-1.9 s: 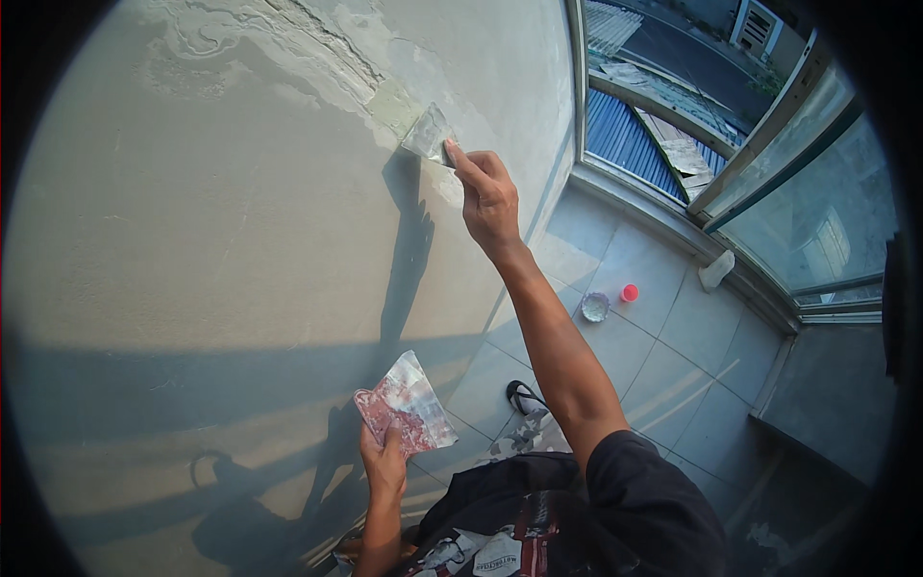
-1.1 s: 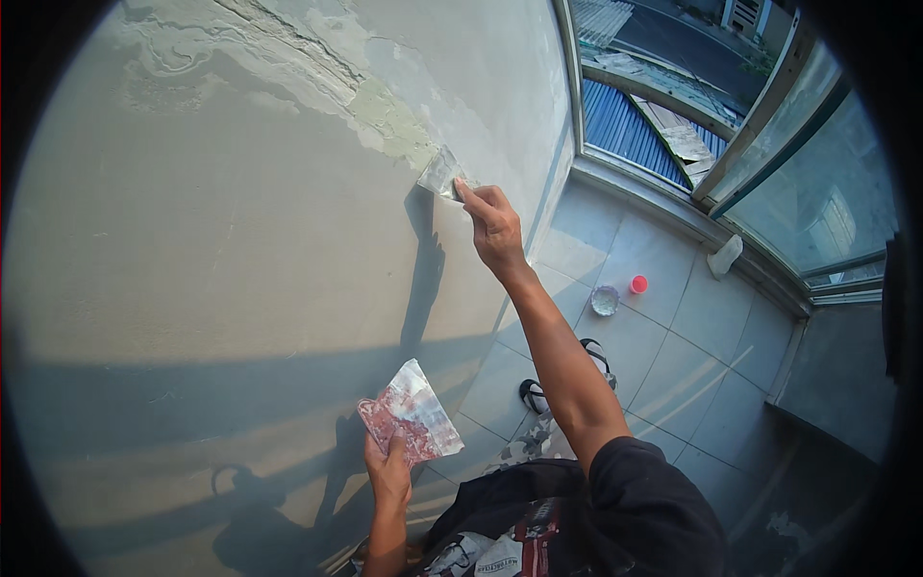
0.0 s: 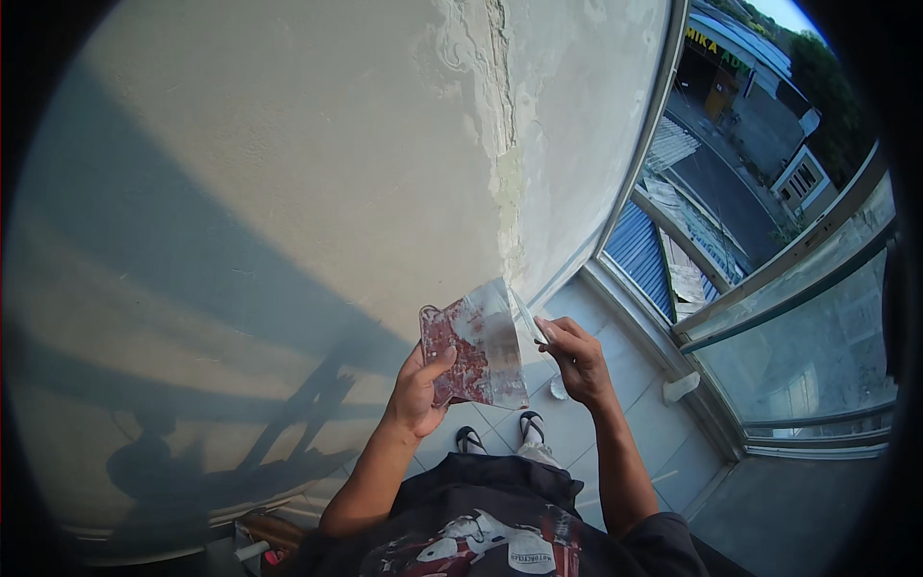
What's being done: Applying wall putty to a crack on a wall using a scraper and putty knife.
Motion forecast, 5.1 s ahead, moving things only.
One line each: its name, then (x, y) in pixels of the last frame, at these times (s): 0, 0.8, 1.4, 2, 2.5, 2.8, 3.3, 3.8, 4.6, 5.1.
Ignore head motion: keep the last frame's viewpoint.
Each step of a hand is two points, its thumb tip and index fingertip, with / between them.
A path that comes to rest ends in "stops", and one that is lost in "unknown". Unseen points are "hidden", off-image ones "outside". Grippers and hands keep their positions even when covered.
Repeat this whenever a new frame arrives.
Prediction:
narrow putty knife with wooden handle: (537, 332) (605, 354) (581, 378) (552, 313) (508, 251) (499, 244) (510, 251) (500, 258) (514, 246) (510, 245)
wide scraper with red grip: (475, 348) (493, 317) (498, 368) (443, 348) (395, 380) (382, 383) (381, 377) (383, 394) stops
left hand: (450, 352)/(456, 329) (482, 327)/(483, 302) (500, 368)/(507, 353) (428, 371)/(433, 353) (388, 396)/(378, 383) (373, 398)/(367, 386) (373, 391)/(368, 382) (373, 408)/(366, 395) stops
right hand: (548, 343)/(535, 322) (612, 361)/(597, 360) (591, 369)/(574, 377) (562, 310)/(543, 317) (500, 261)/(504, 246) (488, 250)/(497, 237) (501, 267)/(512, 247) (500, 274)/(504, 248) (506, 269)/(515, 243) (503, 262)/(511, 241)

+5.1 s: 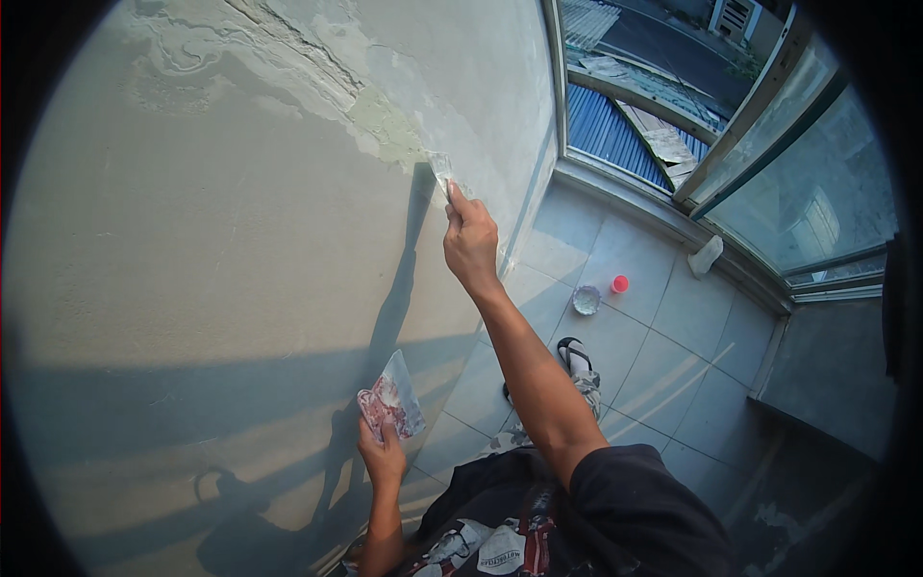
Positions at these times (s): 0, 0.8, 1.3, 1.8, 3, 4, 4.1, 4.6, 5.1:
narrow putty knife with wooden handle: (448, 190) (410, 137) (404, 138) (452, 192) (469, 231) (452, 208) (448, 206) (450, 207) (445, 223)
right hand: (450, 212)/(448, 186) (443, 163)/(408, 134) (442, 168)/(405, 136) (478, 211)/(449, 187) (471, 228)/(463, 218) (447, 224)/(449, 203) (444, 222)/(447, 202) (451, 223)/(448, 206) (451, 235)/(446, 218)

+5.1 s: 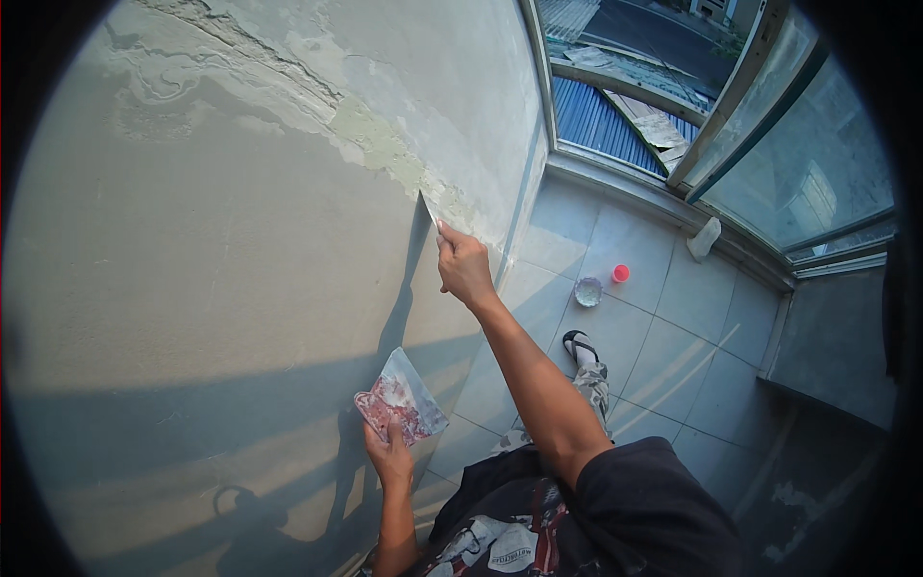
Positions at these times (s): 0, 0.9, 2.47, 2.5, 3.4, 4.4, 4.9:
narrow putty knife with wooden handle: (437, 225) (439, 234) (601, 347) (602, 346) (599, 297) (372, 140) (388, 149)
wide scraper with red grip: (399, 401) (400, 400) (458, 295) (464, 296) (477, 332) (395, 413) (384, 415)
left hand: (393, 419)/(383, 406) (395, 418)/(381, 403) (460, 326)/(439, 299) (468, 328)/(446, 301) (453, 370)/(462, 350) (398, 435)/(379, 419) (385, 436)/(367, 422)
right hand: (444, 236)/(437, 219) (447, 243)/(436, 237) (618, 337)/(587, 343) (617, 333)/(588, 341) (613, 278)/(578, 293) (376, 179)/(370, 134) (394, 187)/(384, 144)

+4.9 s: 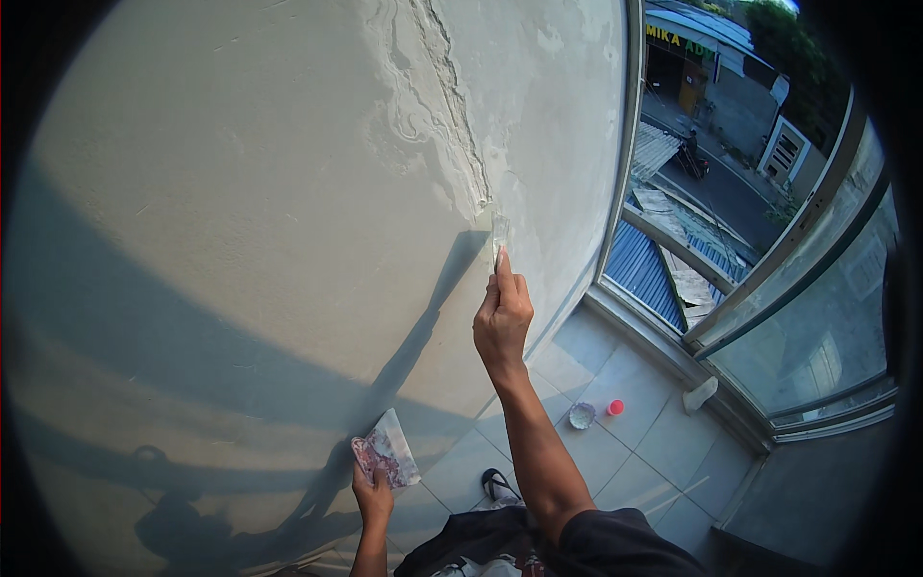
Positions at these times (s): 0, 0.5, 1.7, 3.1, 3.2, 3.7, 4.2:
narrow putty knife with wooden handle: (500, 251) (501, 237) (541, 228) (596, 422) stops
wide scraper with red grip: (385, 452) (406, 451) (455, 451) (563, 412) stops
left hand: (379, 470)/(367, 452) (401, 468)/(389, 450) (451, 463)/(435, 445) (561, 413)/(559, 409) stops
right hand: (492, 281)/(500, 247) (497, 272)/(502, 239) (554, 225)/(520, 211) (598, 422)/(595, 427) (598, 422)/(596, 428) (596, 421)/(595, 427) (622, 413)/(646, 407)

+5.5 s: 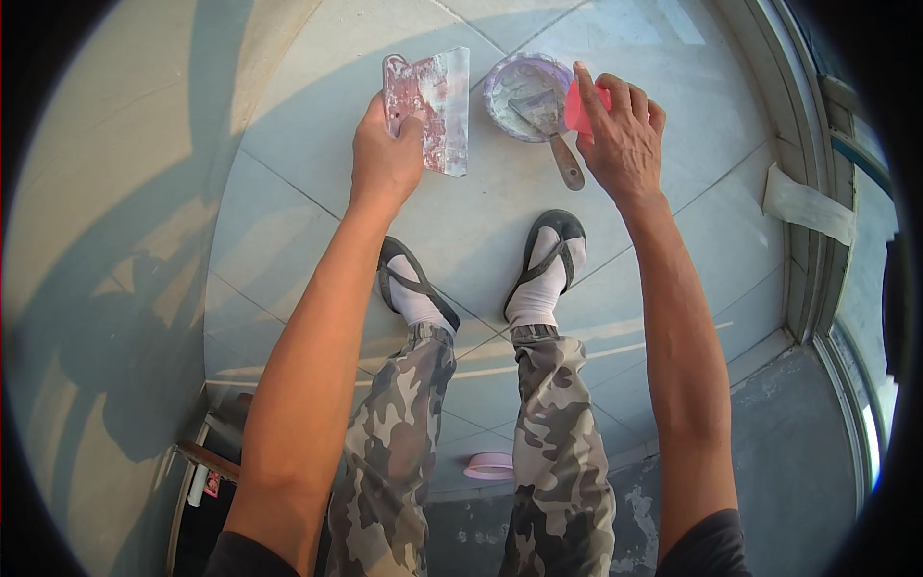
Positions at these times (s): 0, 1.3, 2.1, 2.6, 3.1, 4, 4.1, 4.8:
wide scraper with red grip: (428, 110) (398, 510) (433, 521) (491, 503) (514, 489) (501, 486) (489, 492) (383, 541)
pink plastic cup: (586, 107) (354, 574) (355, 549) (444, 465) (439, 467) (429, 472) (416, 477) (599, 324)
left hand: (417, 112)/(414, 101) (403, 519)/(390, 500) (440, 526)/(439, 512) (497, 509)/(497, 494) (522, 497)/(524, 483) (507, 497)/(508, 483) (495, 504)/(493, 490) (387, 560)/(360, 537)
right hand: (589, 128)/(580, 72) (387, 540)/outside (360, 542)/(348, 550) (438, 459)/(439, 469) (445, 423)/(448, 426) (439, 466)/(414, 478) (430, 470)/(403, 484) (580, 339)/(634, 305)

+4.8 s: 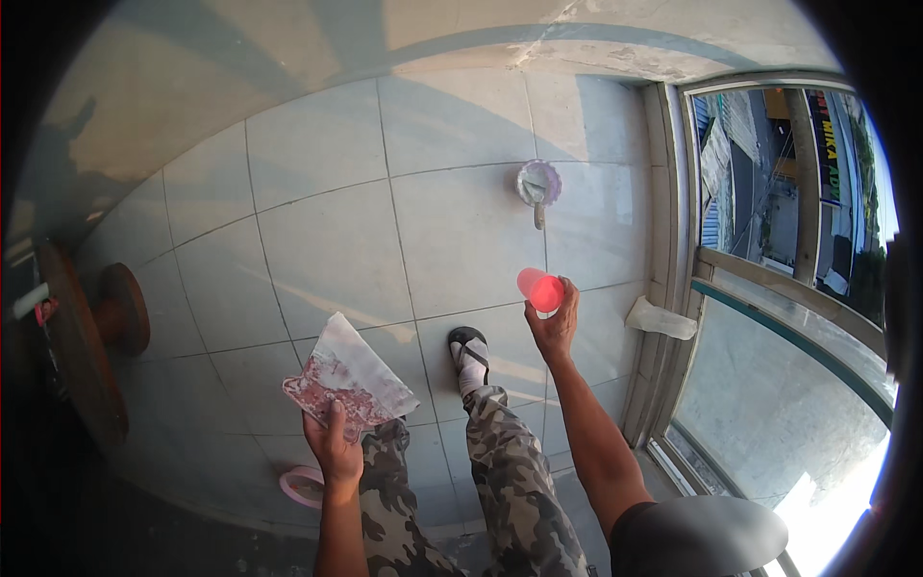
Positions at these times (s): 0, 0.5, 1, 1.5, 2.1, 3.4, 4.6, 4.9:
wide scraper with red grip: (346, 382) (445, 199) (459, 197) (465, 196) (459, 201) hidden hidden hidden
pink plastic cup: (541, 290) (583, 241) (569, 248) stops
left hand: (333, 406)/(318, 377) (432, 203)/(427, 191) (452, 197)/(448, 191) (458, 196)/(453, 190) (452, 201)/(448, 194) unknown
right hand: (527, 304)/(558, 277) (572, 249)/(599, 237) (564, 247)/(592, 233) (511, 235)/(524, 234) (533, 234)/(532, 235) unknown

